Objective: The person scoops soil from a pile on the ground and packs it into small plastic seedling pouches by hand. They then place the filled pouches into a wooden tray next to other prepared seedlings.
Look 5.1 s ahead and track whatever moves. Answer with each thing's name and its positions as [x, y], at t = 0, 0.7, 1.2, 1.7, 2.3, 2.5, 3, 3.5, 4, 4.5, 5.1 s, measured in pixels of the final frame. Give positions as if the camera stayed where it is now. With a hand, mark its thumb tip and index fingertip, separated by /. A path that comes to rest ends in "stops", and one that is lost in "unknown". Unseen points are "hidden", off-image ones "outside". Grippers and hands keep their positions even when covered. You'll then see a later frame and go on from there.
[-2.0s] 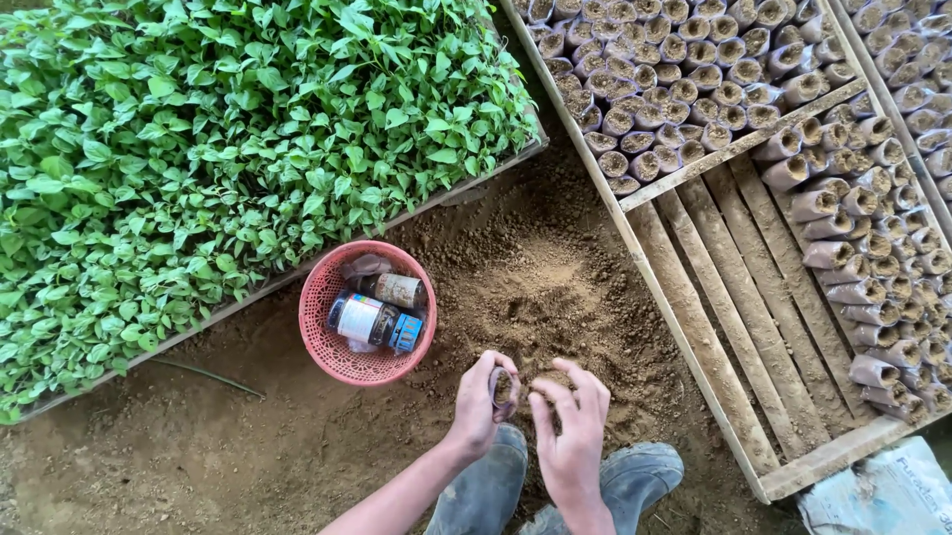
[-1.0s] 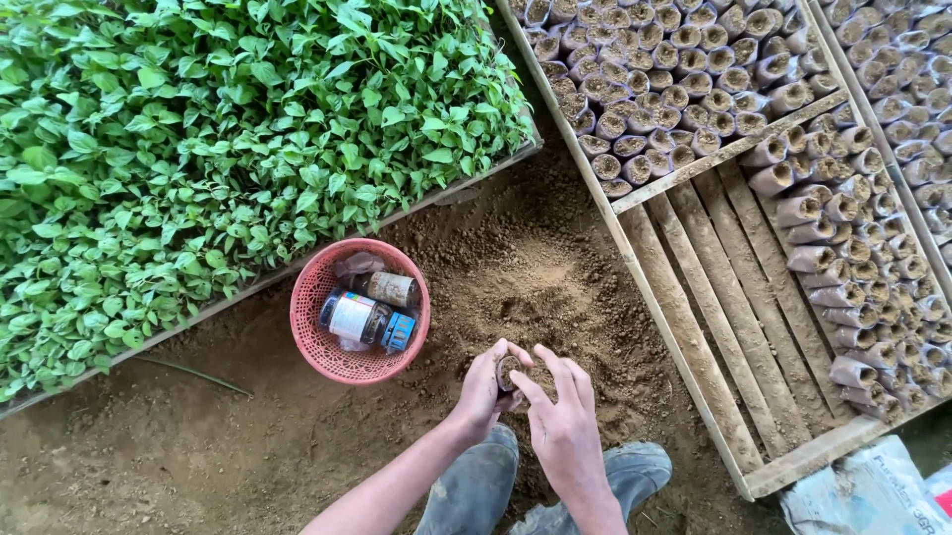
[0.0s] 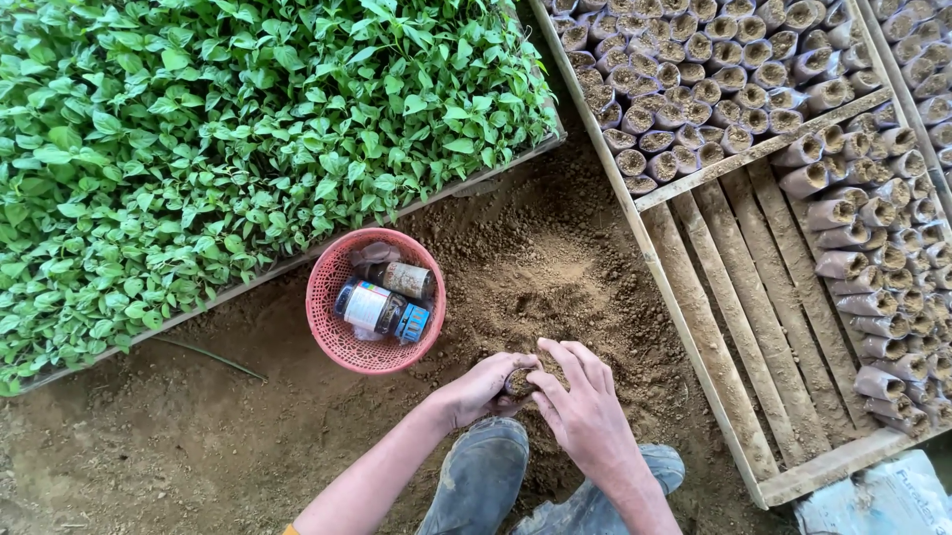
small plastic seedling pouch: [519, 382] [514, 373] [502, 355] [519, 362] [525, 382] [522, 387] [522, 377] [521, 365] [511, 355] [534, 363] [529, 366]
left hand: [529, 360]/[536, 377] [521, 346]/[533, 367] [500, 328]/[516, 346] [512, 332]/[533, 347] [529, 360]/[546, 381] [531, 370]/[544, 385] [530, 353]/[541, 375] [518, 342]/[538, 357] [504, 332]/[523, 347] [529, 337]/[549, 356] [525, 343]/[542, 358]
right hand: [533, 396]/[535, 375] [520, 406]/[521, 369] [534, 373]/[538, 341] [521, 387]/[541, 350] [539, 403]/[534, 366] [536, 405]/[535, 388] [518, 410]/[524, 368] [506, 405]/[525, 357] [558, 374]/[560, 354] [535, 386]/[565, 349] [528, 395]/[548, 351]

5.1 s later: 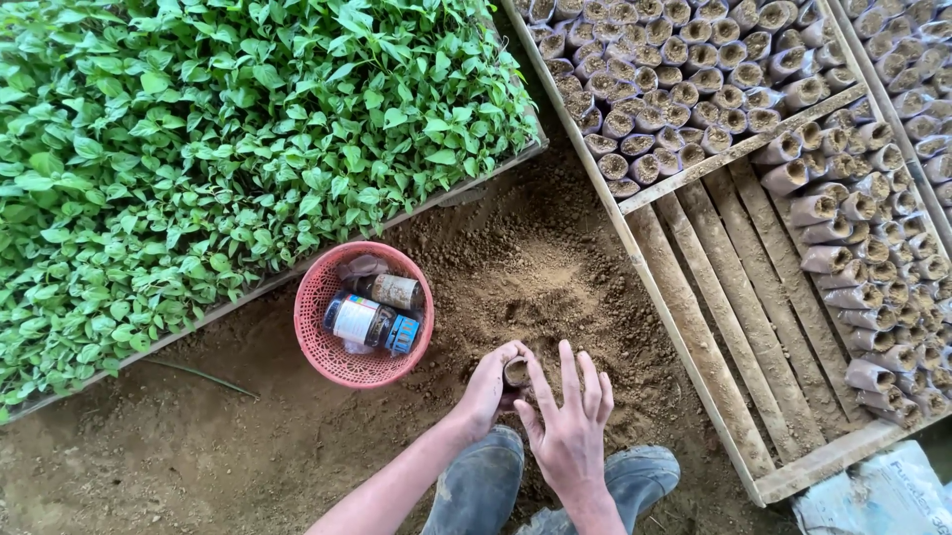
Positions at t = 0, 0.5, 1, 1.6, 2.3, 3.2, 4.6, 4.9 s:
small plastic seedling pouch: [516, 373] [512, 372] [513, 377] [517, 375] [550, 381] [776, 442] [900, 361] [898, 363]
left hand: [512, 350]/[529, 365] [508, 350]/[526, 362] [510, 351]/[527, 365] [511, 353]/[528, 366] [547, 362]/[563, 368] [526, 381]/[534, 326] [518, 382]/[535, 335] [519, 382]/[523, 330]
right hand: [515, 402]/[534, 357] [501, 405]/[516, 366] [496, 408]/[508, 363] [500, 404]/[512, 361] [538, 419]/[551, 385] [761, 434]/[767, 415] [869, 336]/[886, 346] [864, 335]/[888, 343]

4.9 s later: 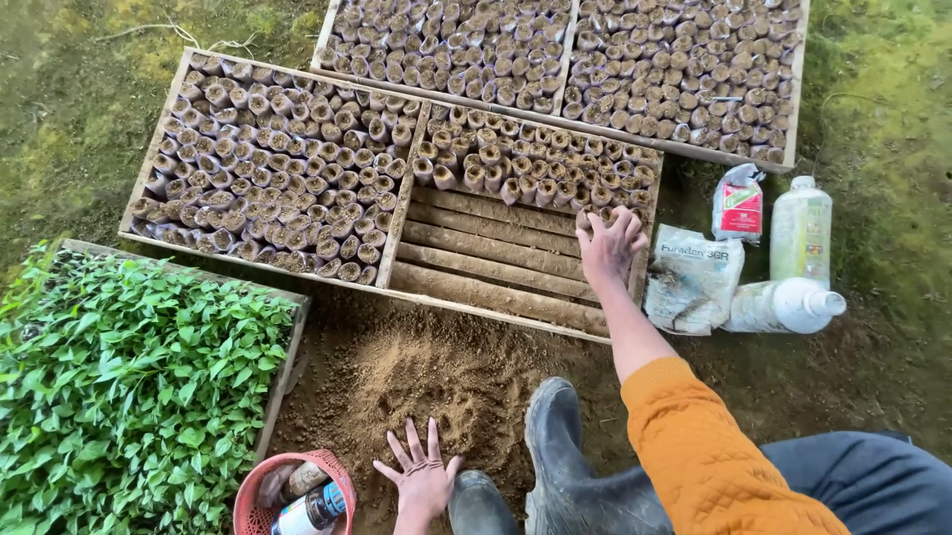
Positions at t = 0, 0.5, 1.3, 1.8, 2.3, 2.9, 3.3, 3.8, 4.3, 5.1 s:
left hand: [459, 457]/[429, 421] [449, 455]/[424, 420] [425, 522]/[391, 500] outside/[392, 510] outside/[386, 518] outside outside outside outside outside
right hand: [578, 223]/[591, 214] [484, 479]/[487, 428] [507, 478]/[491, 436] [518, 479]/[494, 440] [511, 489]/[489, 444] [512, 488]/[491, 449] [464, 493]/[466, 471] [465, 520]/[461, 483] [464, 497]/[469, 452] [446, 475]/[444, 452]

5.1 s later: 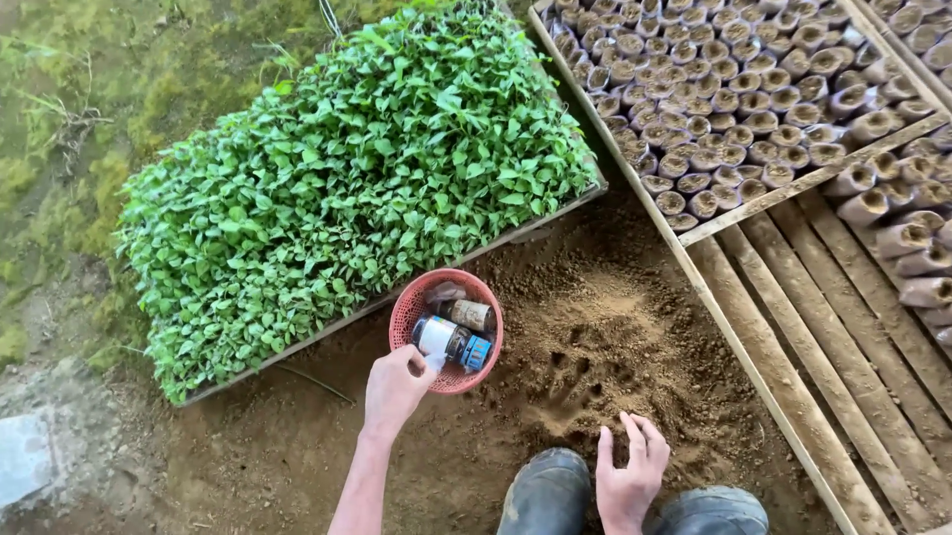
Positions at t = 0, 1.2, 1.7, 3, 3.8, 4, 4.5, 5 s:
small plastic seedling pouch: [433, 361] [448, 356] [439, 358] [583, 404] [585, 417] [581, 421] [579, 422] [573, 418]
left hand: [434, 368]/[421, 378] [433, 365]/[435, 359] [429, 356]/[422, 360] [559, 388]/[570, 361] [574, 396]/[571, 412] [575, 399]/[567, 408] [573, 400]/[574, 400] [564, 393]/[568, 392]
right hand: [603, 432]/[624, 415] [529, 406]/[539, 378] [585, 418]/[617, 391] [601, 401]/[587, 400] [589, 414]/[584, 412] [585, 420]/[582, 412] [582, 414]/[579, 409] [589, 415]/[584, 407]

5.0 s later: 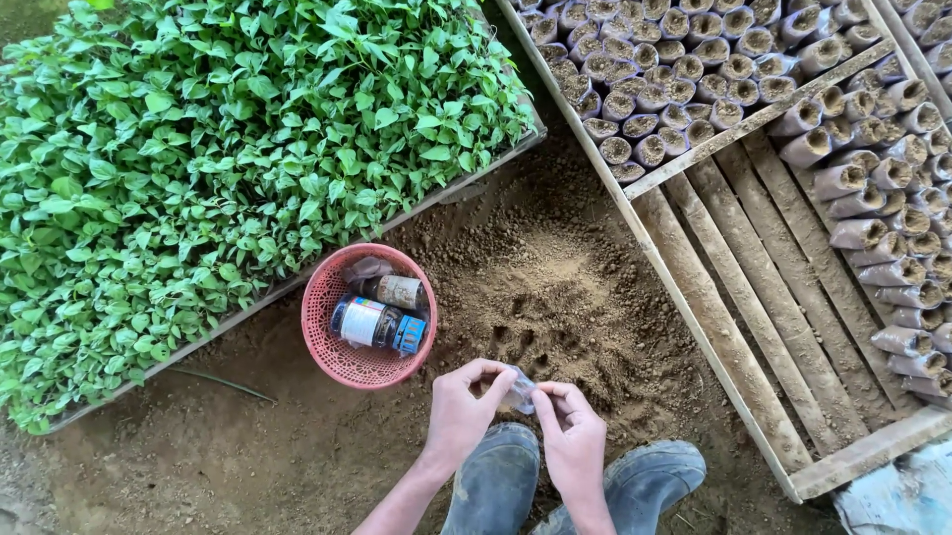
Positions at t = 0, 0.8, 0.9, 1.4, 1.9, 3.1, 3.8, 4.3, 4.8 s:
small plastic seedling pouch: [519, 391] [520, 388] [524, 390] [470, 405] [540, 365] [515, 365] [480, 349] [489, 369] [497, 367]
left hand: [508, 379]/[512, 377] [517, 391]/[514, 354] [513, 394]/[511, 346] [514, 471]/[491, 429] [565, 426]/[541, 393] [535, 411]/[516, 388] [490, 393]/[474, 390] [493, 415]/[480, 400] [506, 418]/[504, 390]
right hand: [536, 399]/[530, 389] [534, 401]/[538, 377] [524, 407]/[528, 370] [488, 375]/[493, 339] [557, 385]/[551, 362] [552, 406]/[533, 368] [489, 418]/[489, 395] [514, 390]/[522, 353] [516, 390]/[513, 361]

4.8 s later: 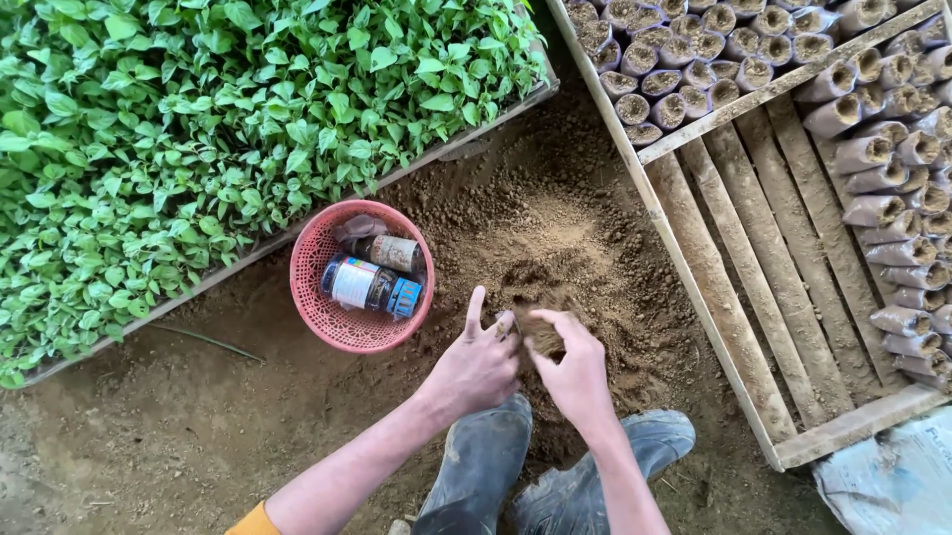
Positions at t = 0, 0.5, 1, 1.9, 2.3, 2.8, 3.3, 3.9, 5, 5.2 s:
small plastic seedling pouch: [506, 322] [508, 323] [507, 326] [512, 343] [504, 356] [502, 358] [499, 330] [512, 341] [508, 342] [493, 335]
left hand: [513, 374]/[512, 345] [511, 374]/[505, 352] [509, 369]/[506, 355] [493, 327]/[524, 324] [495, 320]/[519, 340] [508, 328]/[519, 346] [495, 303]/[507, 317] [513, 317]/[530, 339] [508, 313]/[519, 331] [491, 307]/[505, 325]
right hand: [526, 346]/[525, 317] [542, 360]/[538, 315] [527, 371]/[523, 327] [513, 360]/[516, 344] [516, 365]/[515, 348] [507, 347]/[515, 321] [542, 341]/[544, 319] [539, 369]/[521, 338] [530, 373]/[517, 354] [534, 353]/[550, 309]

